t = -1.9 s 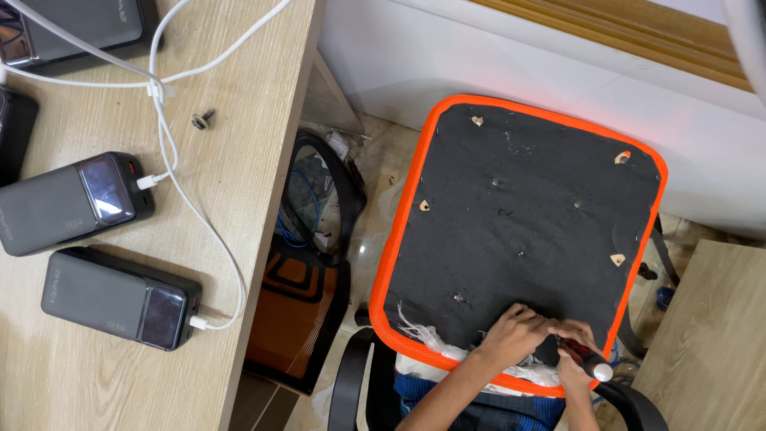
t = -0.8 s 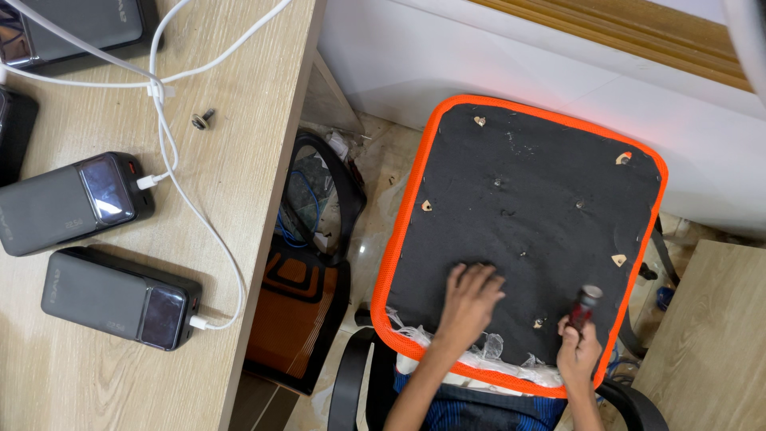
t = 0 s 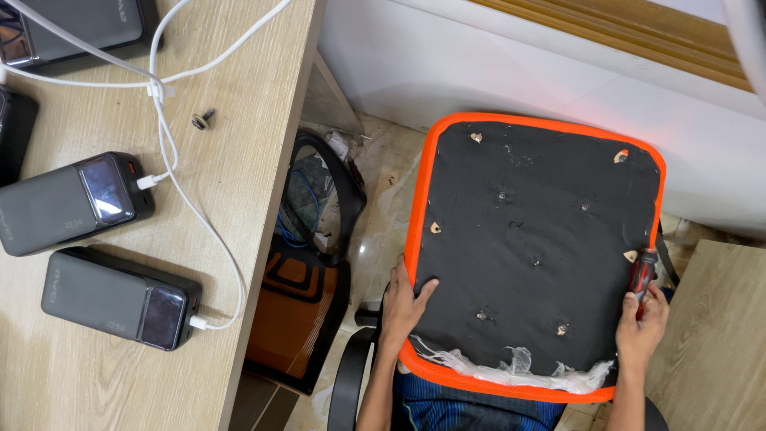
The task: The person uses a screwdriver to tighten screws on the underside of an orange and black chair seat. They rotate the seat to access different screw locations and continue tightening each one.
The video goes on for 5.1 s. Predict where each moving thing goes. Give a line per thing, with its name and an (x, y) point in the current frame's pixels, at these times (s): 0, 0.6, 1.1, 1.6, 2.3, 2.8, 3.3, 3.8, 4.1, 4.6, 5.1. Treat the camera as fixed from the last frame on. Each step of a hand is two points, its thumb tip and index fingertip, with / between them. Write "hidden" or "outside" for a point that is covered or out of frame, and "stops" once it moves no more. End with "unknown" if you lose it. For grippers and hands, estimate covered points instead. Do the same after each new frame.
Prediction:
orange and black chair seat: (534, 256) (554, 260) stops
red and black screwdriver: (642, 277) (672, 287) (566, 291) (571, 326) (558, 340) (561, 345) (571, 360) (546, 342) (544, 344) (549, 345) (540, 341)
left hand: (435, 280)/(402, 253) (460, 281)/(424, 252) (504, 353)/(508, 324) (496, 346)/(497, 334) (501, 332)/(506, 318) (494, 327)/(509, 323) (497, 327)/(514, 325) (494, 323)/(510, 324) (502, 322)/(508, 323) (506, 326)/(507, 324) (509, 328)/(506, 323)
right hand: (630, 296)/(633, 298) (659, 305)/(650, 297) (549, 317)/(549, 299) (532, 321)/(541, 312) (524, 329)/(530, 322) (531, 344)/(538, 326) (546, 346)/(540, 343) (528, 348)/(533, 327) (531, 347)/(534, 324) (532, 345)/(538, 326) (519, 342)/(525, 325)

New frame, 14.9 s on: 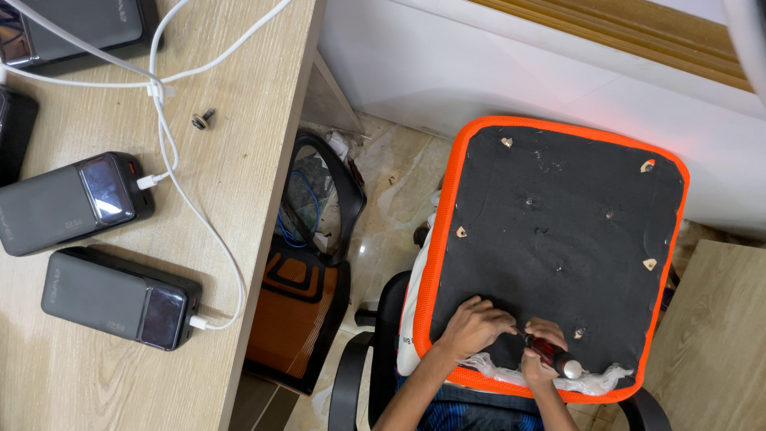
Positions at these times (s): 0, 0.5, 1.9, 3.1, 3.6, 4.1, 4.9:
red and black screwdriver: (551, 354) (553, 347) (529, 349) (547, 351) stops

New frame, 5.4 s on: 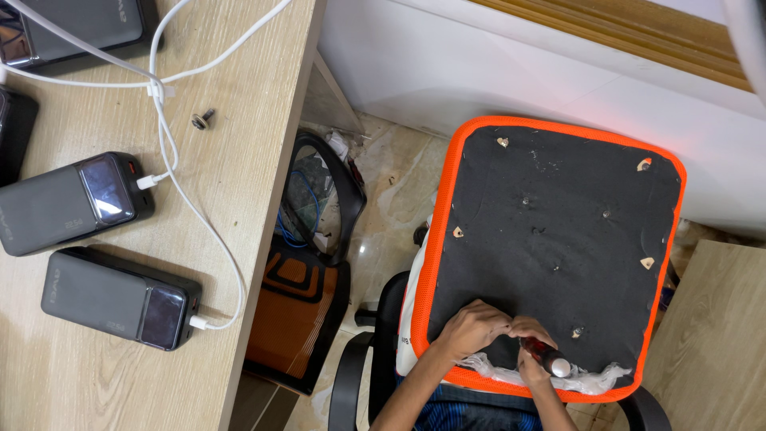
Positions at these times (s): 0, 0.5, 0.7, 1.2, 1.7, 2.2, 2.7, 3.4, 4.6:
red and black screwdriver: (543, 354) (554, 352) (548, 356) (547, 358) (552, 357) (550, 359) (547, 361) (545, 361) (584, 339)
right hand: (524, 348)/(521, 333) (529, 350)/(538, 331) (527, 346)/(526, 333) (528, 351)/(524, 336) (530, 350)/(530, 335) (526, 345)/(525, 338) (524, 351)/(523, 337) (524, 361)/(531, 337) (550, 344)/(551, 327)

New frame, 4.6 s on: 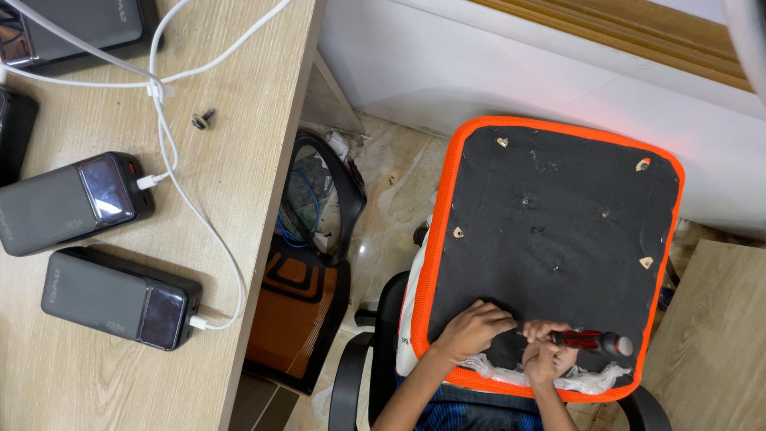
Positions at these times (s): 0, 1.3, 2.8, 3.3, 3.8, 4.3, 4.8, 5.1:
orange and black chair seat: (549, 260) (550, 262) (544, 287) stops
red and black screwdriver: (584, 340) (496, 296) (486, 311) (487, 309) (505, 332) stops
left hand: (498, 330)/(512, 324) (447, 276)/(445, 274) (456, 311)/(454, 303) (452, 317)/(453, 313) (489, 308)/(497, 295) (490, 311)/(497, 297) (492, 306)/(487, 289) (490, 311)/(484, 297)
right hand: (550, 345)/(551, 328) (503, 311)/(511, 300) (496, 325)/(506, 314) (499, 323)/(507, 309) (502, 312)/(500, 293) (494, 315)/(494, 288) (496, 303)/(494, 288) (492, 293)/(490, 281)

